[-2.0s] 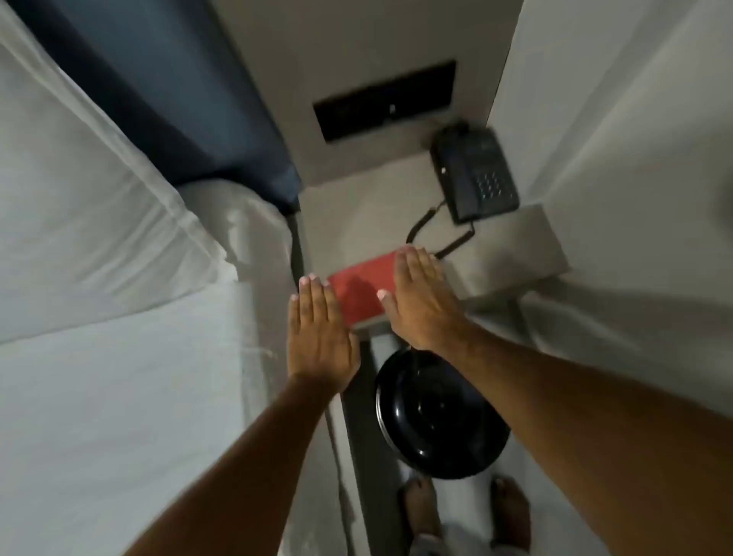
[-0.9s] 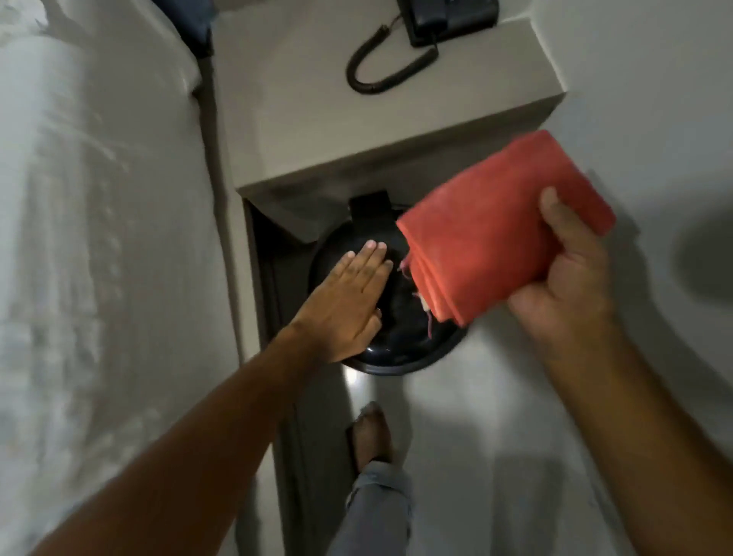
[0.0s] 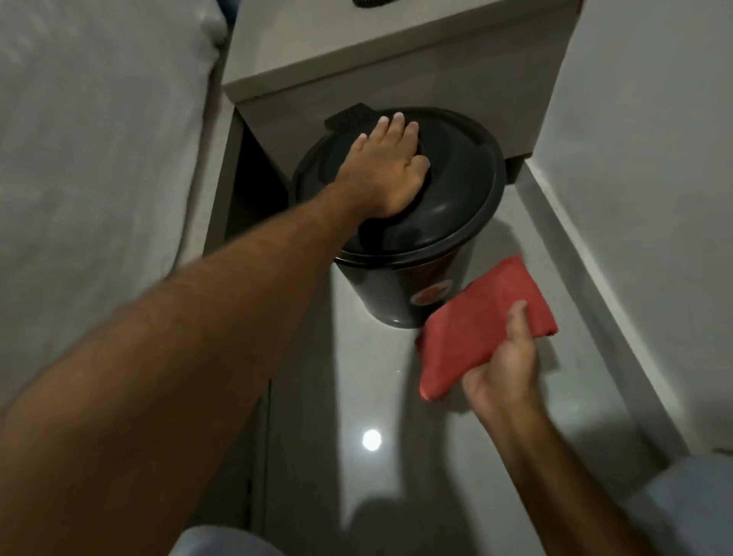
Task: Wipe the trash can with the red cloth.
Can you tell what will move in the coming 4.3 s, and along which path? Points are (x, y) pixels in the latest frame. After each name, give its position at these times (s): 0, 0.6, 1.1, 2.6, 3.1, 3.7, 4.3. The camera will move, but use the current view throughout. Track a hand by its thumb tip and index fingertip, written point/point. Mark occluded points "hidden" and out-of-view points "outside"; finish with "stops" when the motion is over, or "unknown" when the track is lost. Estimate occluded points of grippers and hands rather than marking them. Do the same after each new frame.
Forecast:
red cloth: (481, 324) (438, 268) (435, 265) (426, 284) (436, 281) (426, 294) (444, 284)
black pedal trash can: (399, 212) (395, 200) (398, 197) (377, 203) (392, 201) (388, 200) (403, 202)
left hand: (419, 156)/(409, 123) (423, 144)/(404, 109) (426, 141)/(405, 107) (398, 127)/(353, 114) (423, 131)/(395, 100) (416, 118)/(370, 105) (432, 133)/(412, 102)
right hand: (520, 302)/(486, 295) (461, 240)/(440, 238) (462, 243)/(445, 234) (454, 253)/(417, 258) (413, 274)/(431, 268) (409, 285)/(402, 291) (420, 315)/(443, 275)

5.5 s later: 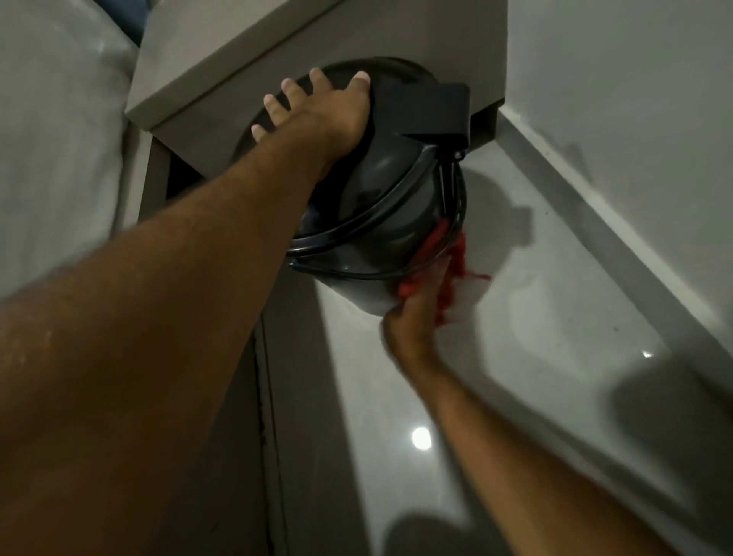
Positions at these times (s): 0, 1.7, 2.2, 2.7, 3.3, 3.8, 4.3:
red cloth: (439, 271) hidden hidden (445, 286) (450, 255) (447, 277) (432, 302)

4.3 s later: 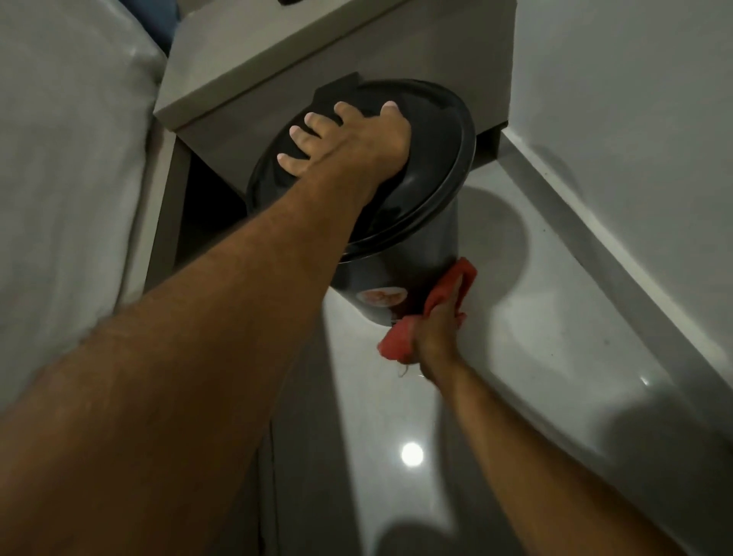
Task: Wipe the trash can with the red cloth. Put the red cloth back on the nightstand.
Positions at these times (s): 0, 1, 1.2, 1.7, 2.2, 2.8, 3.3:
red cloth: (433, 307) (408, 319) (403, 293) (535, 316) hidden outside (221, 12)
black pedal trash can: (372, 201) (372, 195) (367, 190) (326, 135) stops
left hand: (385, 111)/(336, 108) (387, 108)/(335, 104) (387, 110)/(336, 108) (291, 86)/(334, 180) unknown
right hand: (409, 311)/(449, 262) (408, 309)/(442, 276) (390, 271)/(417, 221) (727, 229)/(553, 218) unknown

